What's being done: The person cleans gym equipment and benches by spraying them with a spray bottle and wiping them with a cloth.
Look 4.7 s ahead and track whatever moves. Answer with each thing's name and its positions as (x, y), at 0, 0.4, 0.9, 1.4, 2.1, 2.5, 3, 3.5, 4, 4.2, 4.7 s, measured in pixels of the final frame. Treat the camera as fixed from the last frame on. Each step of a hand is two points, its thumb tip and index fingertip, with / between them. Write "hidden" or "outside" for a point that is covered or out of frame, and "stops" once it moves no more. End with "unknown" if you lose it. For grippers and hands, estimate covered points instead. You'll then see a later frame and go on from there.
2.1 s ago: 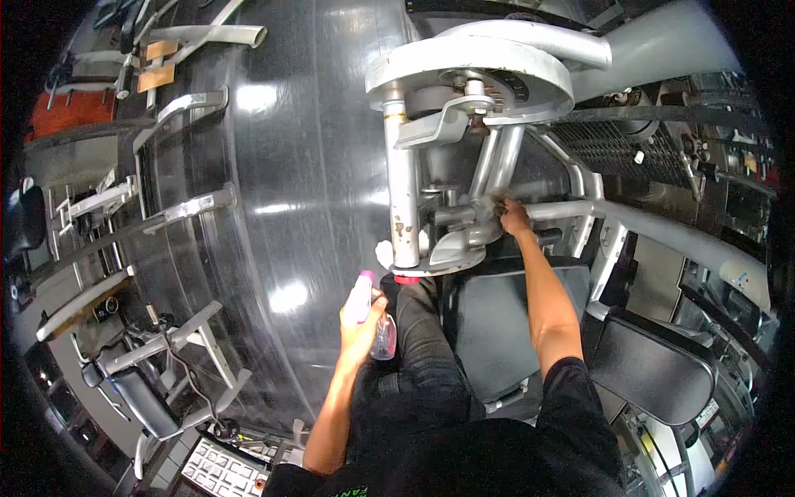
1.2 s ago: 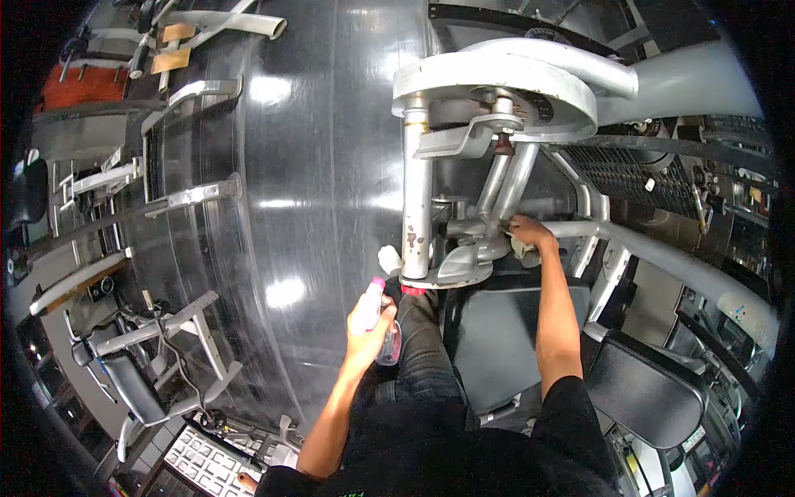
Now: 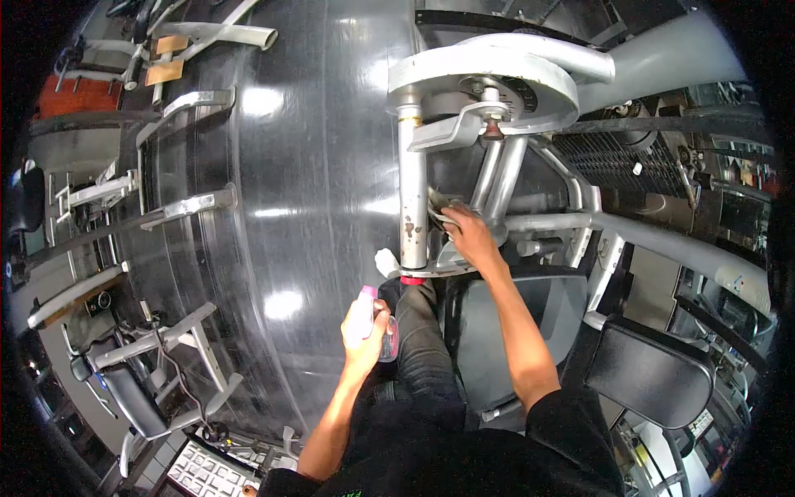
clear spray bottle with pink nozzle: (374, 321) (370, 317) (387, 316) (376, 321) (379, 323) (392, 322) (404, 319) (388, 322) (367, 328) (357, 328) (355, 324)
beige cleaning cloth: (440, 209) (455, 194) (462, 201) (464, 226) (550, 128) (518, 108) (521, 128) (543, 129) (477, 160) (521, 132) (488, 105)
left hand: (385, 313)/(381, 307) (378, 307)/(373, 303) (399, 308)/(395, 301) (385, 312)/(382, 306) (390, 313)/(386, 307) (403, 313)/(400, 307) (415, 310)/(411, 303) (400, 313)/(395, 305) (377, 319)/(373, 312) (367, 318)/(362, 312) (365, 314)/(360, 308)
right hand: (448, 222)/(445, 208) (470, 205)/(470, 190) (466, 212)/(475, 201) (470, 239)/(469, 226) (563, 136)/(564, 128) (522, 122)/(525, 106) (526, 121)/(517, 115) (562, 130)/(552, 116) (497, 147)/(488, 142) (535, 132)/(532, 119) (488, 121)/(484, 95)

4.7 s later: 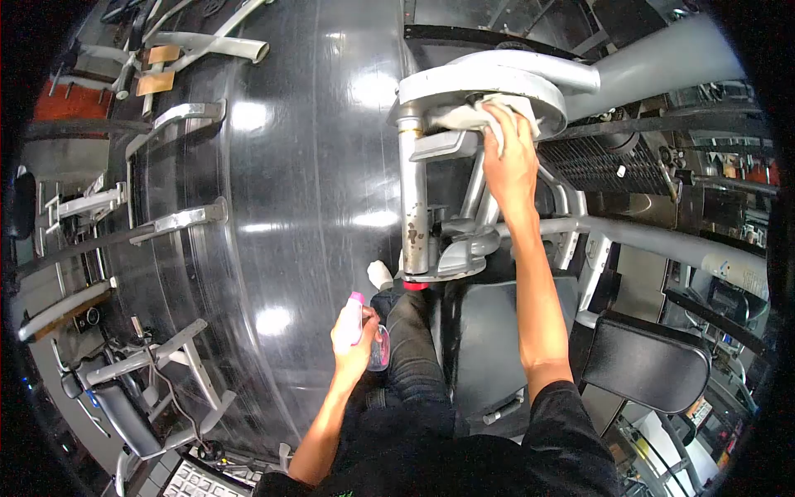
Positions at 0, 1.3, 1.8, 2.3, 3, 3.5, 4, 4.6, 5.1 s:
clear spray bottle with pink nozzle: (364, 329) (340, 333) (358, 332) (380, 315) (367, 310) (357, 318) (349, 348) (276, 381) (183, 368)
beige cleaning cloth: (489, 117) (397, 124) (456, 116) (516, 57) (543, 64) (547, 80) (539, 104) (488, 255) (342, 242)
left hand: (374, 319)/(369, 313) (349, 320)/(345, 315) (371, 322)/(367, 315) (395, 307)/(392, 298) (388, 304)/(383, 298) (383, 313)/(376, 304) (376, 344)/(367, 336) (289, 366)/(283, 355) (187, 356)/(184, 350)
right hand: (489, 131)/(486, 107) (408, 148)/(407, 145) (486, 119)/(480, 97) (533, 64)/(533, 46) (555, 79)/(554, 59) (549, 104)/(547, 80) (544, 120)/(540, 102) (508, 258)/(498, 236) (372, 236)/(362, 207)

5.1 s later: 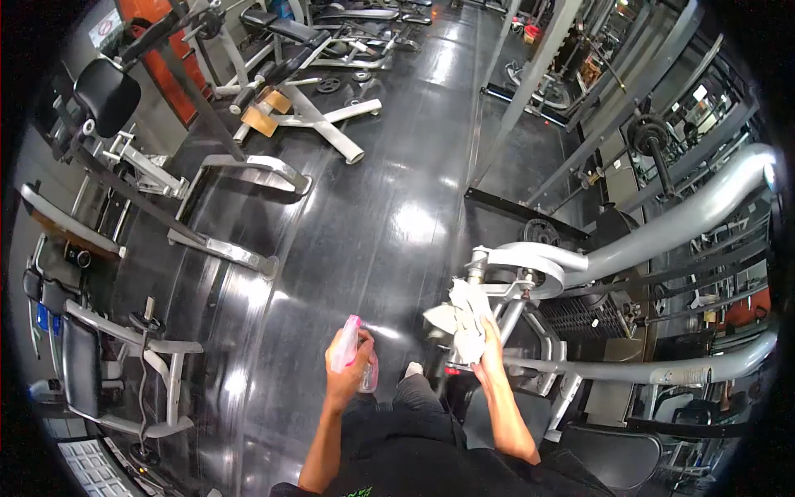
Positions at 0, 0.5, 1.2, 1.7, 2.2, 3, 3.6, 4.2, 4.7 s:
clear spray bottle with pink nozzle: (355, 350) (291, 314) (404, 179) (434, 123) (470, 71) (544, 20) outside (559, 6) (565, 16)
beige cleaning cloth: (462, 318) (406, 276) (441, 200) (482, 157) (495, 113) (585, 37) outside outside (555, 15)
left hand: (371, 342)/(367, 339) (310, 314)/(305, 305) (424, 182)/(421, 175) (447, 127)/(445, 120) (480, 77)/(481, 71) (554, 29)/(553, 18) (560, 5)/outside (571, 15)/(565, 7) (574, 24)/(566, 14)
right hand: (482, 317)/(475, 305) (429, 274)/(423, 265) (450, 210)/(453, 192) (499, 156)/(490, 156) (509, 116)/(500, 114) (578, 41)/(590, 40) outside outside (559, 24)/(557, 19)

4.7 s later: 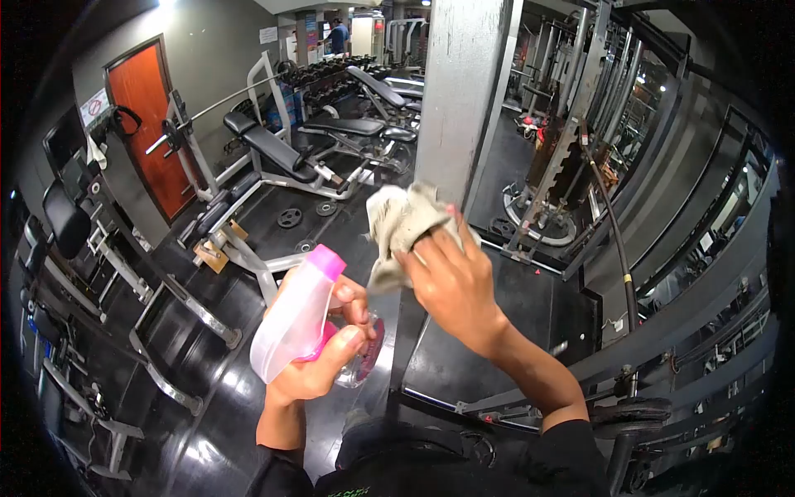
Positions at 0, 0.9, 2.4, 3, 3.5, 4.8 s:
clear spray bottle with pink nozzle: (313, 321) (350, 353) (386, 346) (386, 339) (399, 359) (385, 369)
beige cleaning cloth: (404, 226) (438, 265) (444, 278) (448, 263) (454, 199) (449, 214)
left hand: (362, 335)/(344, 290) (398, 364)/(376, 322) (427, 353)/(409, 320) (429, 350)/(411, 316) (444, 376)/(429, 343) (438, 384)/(425, 353)
right hand: (413, 259)/(406, 242) (422, 268)/(427, 244) (413, 303)/(449, 255) (410, 287)/(460, 233) (408, 208)/(481, 142) (427, 212)/(481, 150)

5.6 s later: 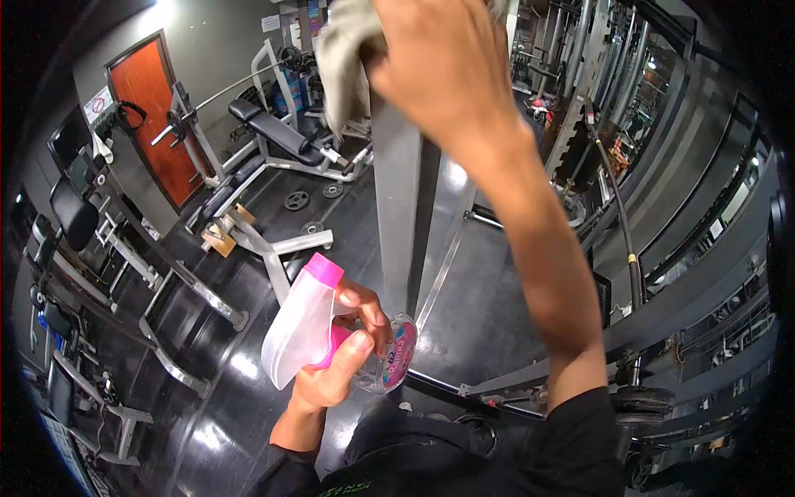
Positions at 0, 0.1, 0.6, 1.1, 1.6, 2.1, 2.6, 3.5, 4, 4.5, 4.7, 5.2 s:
clear spray bottle with pink nozzle: (323, 326) (332, 323) (319, 339) (323, 340) (347, 339) (340, 317) (297, 315) (239, 279) (261, 222) (289, 161) (300, 149) (320, 118)
beige cleaning cloth: (350, 56) (325, 33) (364, 206) (360, 64) (364, 92) (388, 128) (367, 245) (310, 278) (308, 228) (339, 179) (344, 163) (350, 138)
left hand: (366, 342)/(351, 291) (374, 341)/(360, 291) (363, 352)/(349, 304) (369, 354)/(355, 307) (399, 350)/(377, 306) (388, 327)/(373, 291) (334, 316)/(318, 287) (250, 282)/(252, 271) (271, 223)/(270, 213) (293, 159)/(294, 157) (303, 147)/(303, 148) (324, 115)/(325, 119)
right hand: (382, 22)/outside outside (387, 231)/(377, 215) (416, 45)/(398, 22) (409, 111)/(393, 98) (419, 156)/(417, 146) (376, 270)/(372, 261) (316, 269)/(310, 271) (315, 220)/(310, 225) (342, 170)/(347, 176) (349, 155)/(347, 162) (351, 131)/(356, 134)

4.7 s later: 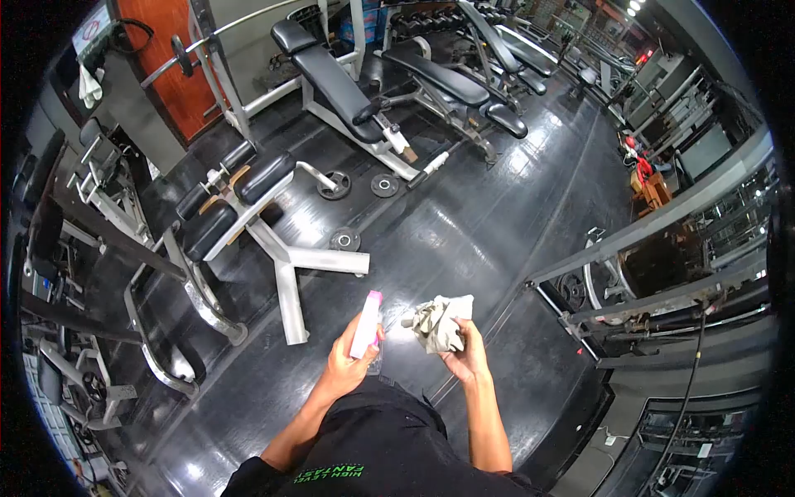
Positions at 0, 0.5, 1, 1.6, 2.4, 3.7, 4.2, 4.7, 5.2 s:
clear spray bottle with pink nozzle: (369, 329) (423, 196) (456, 134) (478, 101) (485, 72) (512, 95) (534, 108) (542, 110) (546, 112)
beige cleaning cloth: (440, 322) (460, 230) (479, 174) (512, 121) (528, 99) (529, 76) (534, 77) (544, 87) (548, 97)
left hand: (379, 345)/(374, 311) (434, 201)/(430, 194) (466, 135)/(460, 128) (484, 98)/(475, 95) (488, 71)/(486, 70) (516, 93)/(509, 96) (535, 106)/(532, 110) (542, 106)/(542, 110) (544, 108)/(544, 111)
right hand: (457, 319)/(445, 313) (467, 220)/(469, 214) (491, 166)/(481, 171) (518, 122)/(514, 120) (532, 96)/(529, 99) (532, 70)/(527, 74) (533, 72)/(529, 74) (544, 81)/(538, 84) (547, 91)/(541, 94)

